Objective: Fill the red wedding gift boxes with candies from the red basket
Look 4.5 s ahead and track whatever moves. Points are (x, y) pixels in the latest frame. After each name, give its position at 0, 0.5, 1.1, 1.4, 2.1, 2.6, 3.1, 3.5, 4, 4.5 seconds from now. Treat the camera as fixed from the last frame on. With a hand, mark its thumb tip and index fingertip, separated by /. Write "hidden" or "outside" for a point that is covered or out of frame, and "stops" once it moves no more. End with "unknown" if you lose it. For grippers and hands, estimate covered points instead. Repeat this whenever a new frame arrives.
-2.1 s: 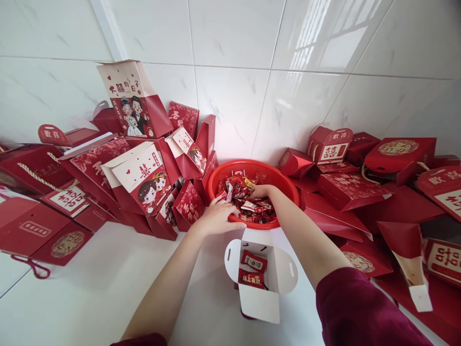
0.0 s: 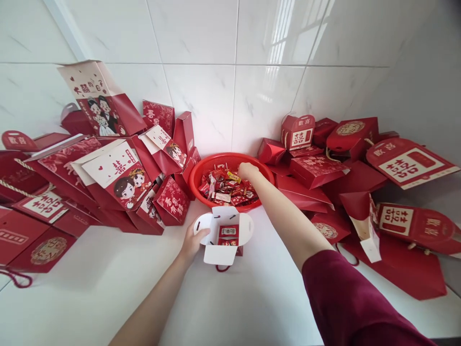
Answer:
red wrapped candy with gold lettering: hidden hidden hidden hidden hidden (227, 173) (232, 233) stops
left hand: (210, 227)/(211, 214) (212, 228)/(214, 218) (213, 228)/(214, 218) (214, 228)/(216, 219) (213, 230)/(215, 219) (207, 231)/(211, 216) (205, 223)/(211, 214) (207, 244)/(219, 217) (225, 251)/(210, 212) (208, 241)/(208, 216)
right hand: (236, 173)/(240, 172) (233, 174)/(236, 172) (226, 175)/(228, 172) (226, 174)/(229, 171) (222, 173)/(225, 175) (229, 171)/(227, 171) (254, 226)/(236, 224) (257, 252)/(259, 210) (244, 281)/(242, 225) (238, 246)/(251, 214)

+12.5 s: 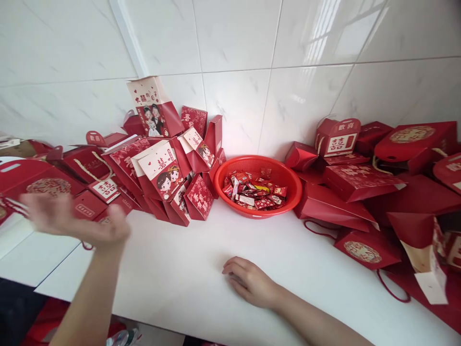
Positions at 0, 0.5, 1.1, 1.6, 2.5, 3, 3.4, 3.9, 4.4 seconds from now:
red and cream gift box with cartoon couple: (419, 250) (419, 250) (419, 250) (433, 243) outside (350, 246) (287, 252) (265, 251) (263, 252)
left hand: (147, 208)/(109, 194) (246, 237)/(252, 221) (244, 235)/(250, 218) (245, 235)/(250, 220) (244, 236)/(249, 220) (245, 236)/(250, 220) (246, 224)/(247, 225) (259, 225)/(266, 226) (262, 233)/(258, 242)
right hand: (236, 282)/(224, 277) (298, 227)/(291, 218) (391, 261)/outside (438, 284)/(451, 276) outside (395, 261)/(396, 262) (310, 238)/(303, 238) (282, 232)/(270, 226) (272, 231)/(275, 243)

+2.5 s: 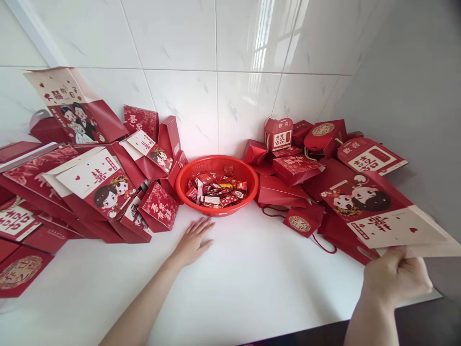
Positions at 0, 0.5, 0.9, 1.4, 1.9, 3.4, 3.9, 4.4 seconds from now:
red and cream gift box with cartoon couple: (375, 210) (291, 227) (242, 247) (224, 252) (222, 253) (216, 230) (218, 230) (219, 233)
left hand: (212, 240)/(216, 223) (213, 240)/(217, 223) (208, 229)/(210, 229) (220, 227)/(227, 227) (224, 234)/(222, 243) (205, 223)/(221, 208) (197, 224)/(218, 210) (201, 228)/(219, 213)
right hand: (398, 248)/(386, 242) (322, 230)/(324, 230) (264, 228)/(259, 229) (241, 229)/(231, 225) (233, 230)/(237, 240) (231, 218)/(226, 214) (244, 217)/(224, 212) (242, 217)/(228, 215)

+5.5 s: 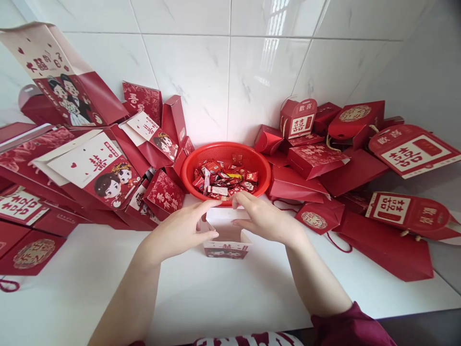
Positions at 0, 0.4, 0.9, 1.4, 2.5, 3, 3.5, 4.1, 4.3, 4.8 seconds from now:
left hand: (215, 233)/(221, 203) (223, 224)/(222, 212) (206, 225)/(234, 205) (205, 223)/(232, 209) (230, 214)/(233, 215) (231, 227)/(232, 235) (229, 221)/(228, 232) (225, 221)/(224, 233) (227, 221)/(226, 233) (224, 221)/(223, 233)
right hand: (238, 221)/(235, 211) (229, 230)/(226, 232) (243, 225)/(246, 231) (246, 219)/(242, 221) (240, 217)/(232, 224) (237, 227)/(240, 239) (235, 225)/(239, 233) (233, 225)/(234, 231) (236, 221)/(237, 230) (239, 225)/(234, 225)

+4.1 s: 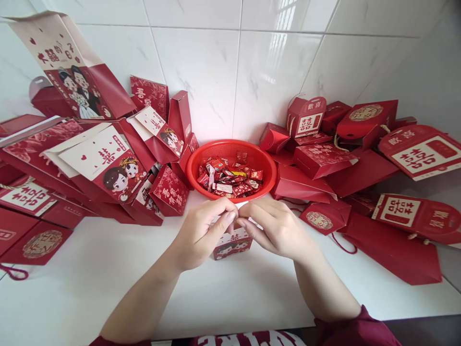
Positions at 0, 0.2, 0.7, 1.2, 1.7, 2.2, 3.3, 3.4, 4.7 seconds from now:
left hand: (235, 216)/(233, 229) (237, 216)/(235, 228) (234, 216)/(231, 228) (234, 214)/(231, 226) (234, 213)/(232, 224) (233, 212)/(229, 224) (230, 226)/(254, 219) (229, 225)/(256, 217) (221, 232)/(256, 221)
right hand: (243, 221)/(243, 226) (246, 217)/(245, 225) (248, 221)/(243, 221) (245, 218)/(243, 221) (249, 215)/(248, 217) (243, 215)/(242, 220) unknown

